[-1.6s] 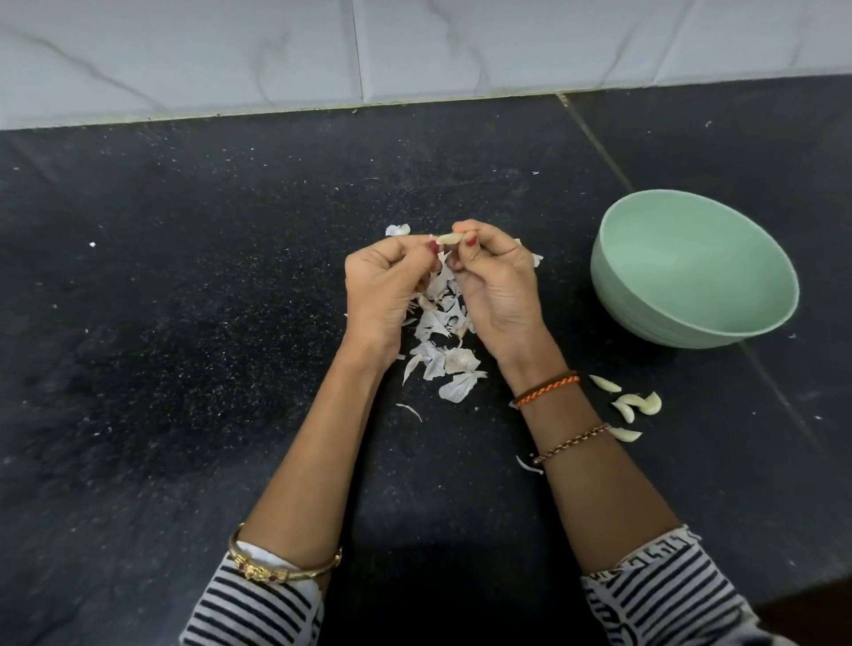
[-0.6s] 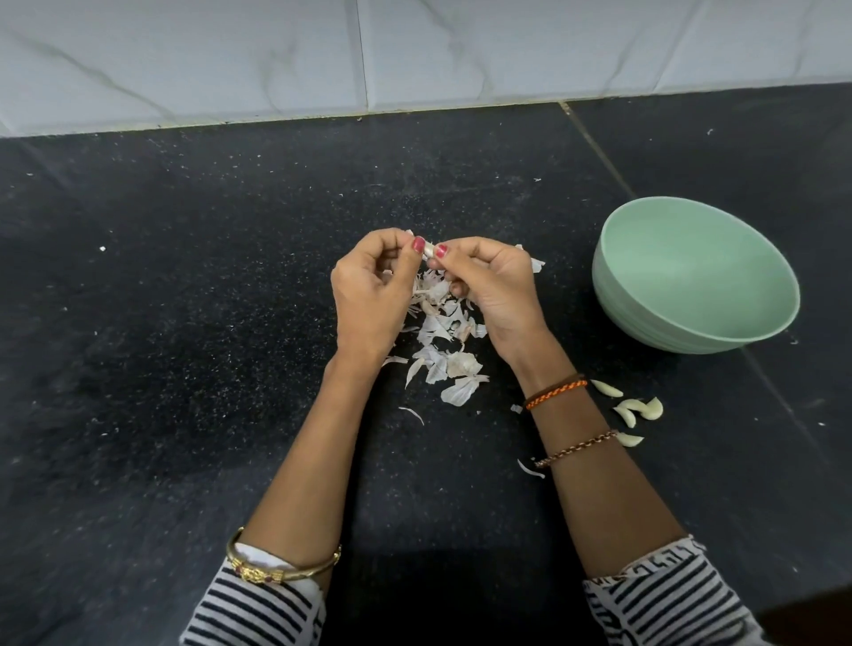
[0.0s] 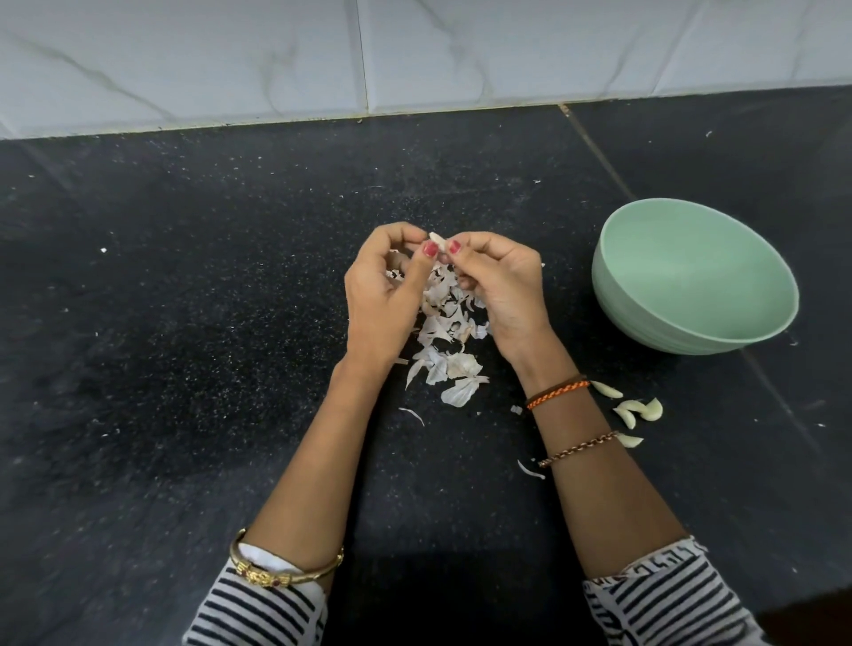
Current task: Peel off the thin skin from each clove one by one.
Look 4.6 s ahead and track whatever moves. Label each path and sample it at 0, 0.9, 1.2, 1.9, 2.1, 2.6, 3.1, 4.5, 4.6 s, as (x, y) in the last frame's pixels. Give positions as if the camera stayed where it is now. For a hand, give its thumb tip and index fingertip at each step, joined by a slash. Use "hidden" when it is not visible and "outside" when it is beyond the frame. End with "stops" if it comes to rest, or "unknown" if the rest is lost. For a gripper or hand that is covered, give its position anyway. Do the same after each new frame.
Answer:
garlic clove: (438, 242) (440, 242) (469, 224) (434, 248) (429, 256) (434, 259) (431, 256) (446, 249) (431, 245)
left hand: (432, 238)/(431, 235) (432, 246)/(441, 259) (438, 250)/(441, 248) (415, 239)/(425, 240) (413, 236)/(427, 250) (418, 236)/(427, 269) (419, 240)/(423, 260) (430, 240)/(435, 258) (415, 238)/(422, 249)
right hand: (447, 249)/(441, 248) (445, 244)/(438, 248) (470, 235)/(468, 229) (436, 258)/(438, 238) (439, 260)/(433, 245) (442, 261)/(438, 257) (438, 253)/(440, 261) (466, 233)/(451, 244) (467, 235)/(453, 248)

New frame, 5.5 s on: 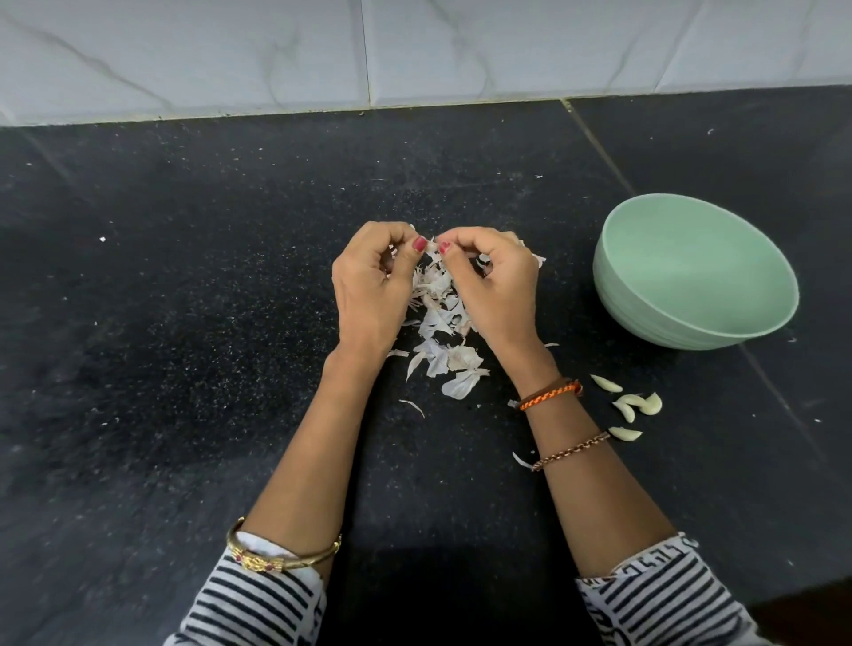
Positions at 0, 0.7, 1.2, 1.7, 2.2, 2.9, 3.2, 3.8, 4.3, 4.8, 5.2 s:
garlic clove: (431, 248) (434, 248) (423, 242) (435, 237) (439, 250) (475, 214) (448, 232) (426, 245) (435, 248) (457, 243) (531, 316)
left hand: (413, 237)/(415, 242) (419, 237)/(428, 235) (412, 239)/(410, 221) (414, 242)/(412, 221) (421, 252)/(420, 234) (408, 245)/(429, 248) (430, 235)/(431, 217) (414, 233)/(421, 219) (417, 244)/(408, 214) (420, 231)/(429, 263) (474, 290)/(490, 272)
right hand: (445, 238)/(433, 238) (458, 240)/(443, 251) (449, 248)/(450, 249) (441, 243)/(439, 236) (453, 243)/(442, 242) (478, 225)/(461, 224) (452, 240)/(443, 244) (460, 241)/(449, 231) (441, 246)/(442, 231) (472, 241)/(463, 232) (579, 348)/(579, 341)

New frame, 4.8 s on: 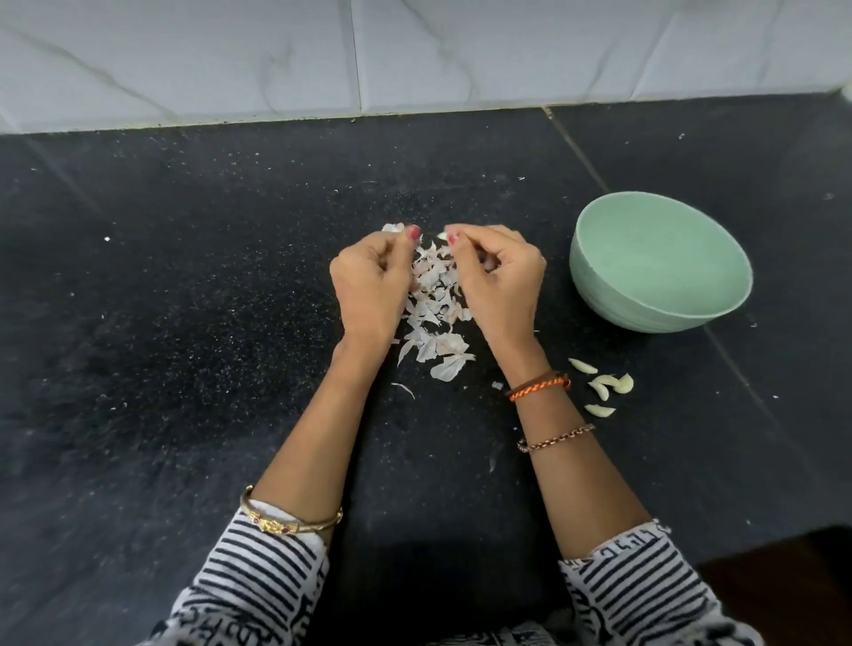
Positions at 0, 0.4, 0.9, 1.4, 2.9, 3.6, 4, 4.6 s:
garlic clove: (443, 237) (512, 304) (600, 389) (573, 384) stops
left hand: (409, 226)/(418, 256) (459, 280)/(474, 264) (443, 311)/(463, 297) (366, 284)/(389, 236) (399, 245)/(409, 242) (404, 245)/(407, 260) (407, 235)/(416, 254) (406, 252)/(414, 248)
right hand: (457, 235)/(448, 228) (556, 332)/(556, 326) (584, 372)/(587, 355) (492, 288)/(479, 255) (427, 240)/(411, 230) (420, 251)/(406, 240) (428, 247)/(424, 236) (423, 251)/(421, 242)

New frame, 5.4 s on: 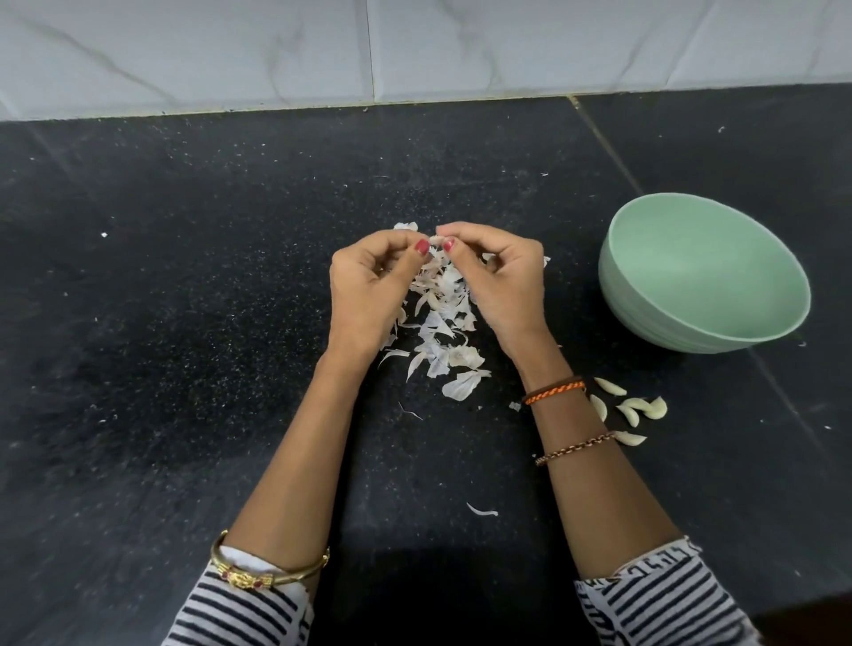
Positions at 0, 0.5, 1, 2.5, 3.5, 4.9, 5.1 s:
garlic clove: (435, 241) (430, 250) (429, 250) (430, 249) (430, 255) stops
left hand: (424, 243)/(431, 235) (424, 258)/(436, 260) (420, 249)/(429, 258) (424, 256)/(422, 268) (422, 244)/(431, 263) (422, 248)/(408, 221) (420, 250)/(409, 231)
right hand: (446, 242)/(440, 223) (448, 239)/(444, 240) (438, 246)/(441, 251) (438, 240)/(426, 241) (424, 275)/(427, 244) (443, 257)/(433, 262) (441, 258)/(428, 264)

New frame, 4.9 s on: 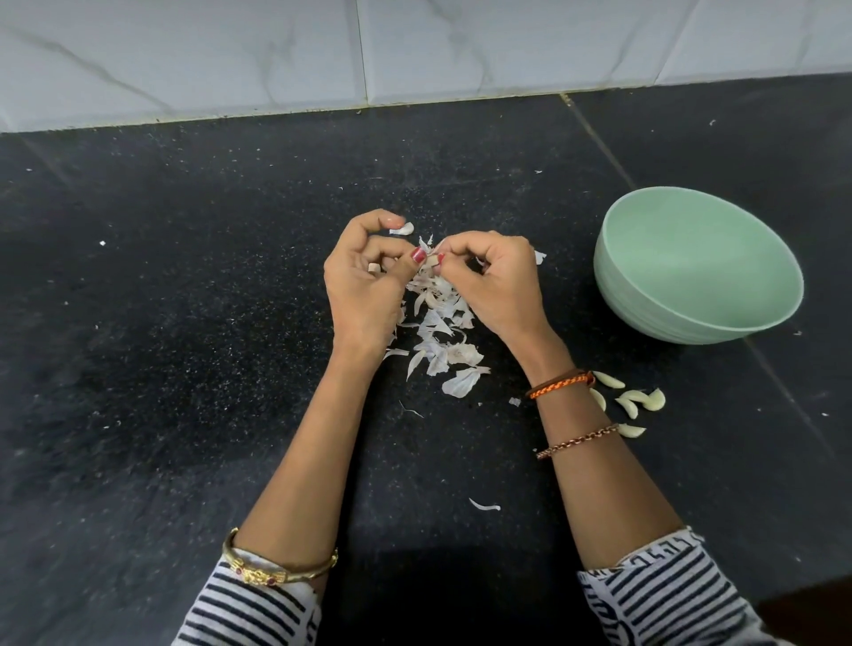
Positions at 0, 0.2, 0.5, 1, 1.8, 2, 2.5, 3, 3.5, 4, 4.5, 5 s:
garlic clove: (430, 261) (430, 259) (422, 252) (423, 260) (425, 259) (424, 259) (421, 254) (441, 234) (430, 251) (433, 253) (425, 247) (426, 254)
left hand: (418, 248)/(403, 222) (417, 250)/(405, 231) (410, 244)/(390, 229) (412, 247)/(392, 232) (419, 245)/(395, 237) (410, 254)/(394, 240) (420, 241)/(379, 236) (412, 239)/(422, 230) (416, 247)/(428, 241) (425, 253)/(435, 262) (419, 237)/(421, 239) (421, 240)/(422, 242)
right hand: (440, 256)/(430, 261) (438, 257)/(425, 263) (438, 252)/(428, 253) (433, 259)/(421, 257) (425, 257)/(422, 247) (424, 252)/(427, 259) (436, 230)/(432, 255) (445, 234)/(432, 210) (443, 248)/(427, 240) (450, 248)/(432, 244) (429, 248)/(424, 236) (426, 257)/(421, 249)

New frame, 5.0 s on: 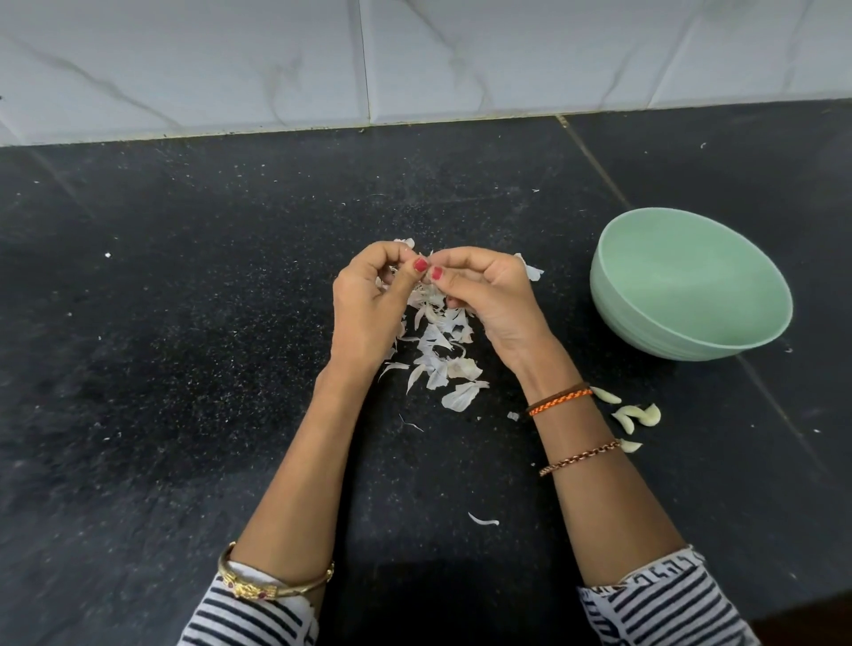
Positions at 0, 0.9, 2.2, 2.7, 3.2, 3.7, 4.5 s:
garlic clove: (427, 270) (465, 246) (436, 265) (442, 256) (438, 270) (432, 264) (452, 254)
left hand: (423, 257)/(423, 259) (415, 252)/(418, 265) (422, 258)/(421, 263) (434, 253)/(439, 253) (416, 265)/(418, 278) (421, 255)/(430, 288) (411, 270)/(418, 288)
right hand: (427, 273)/(422, 265) (460, 244)/(455, 228) (436, 263)/(439, 284) (444, 257)/(436, 260) (438, 259)/(451, 285) (438, 258)/(435, 269) (451, 256)/(446, 241)

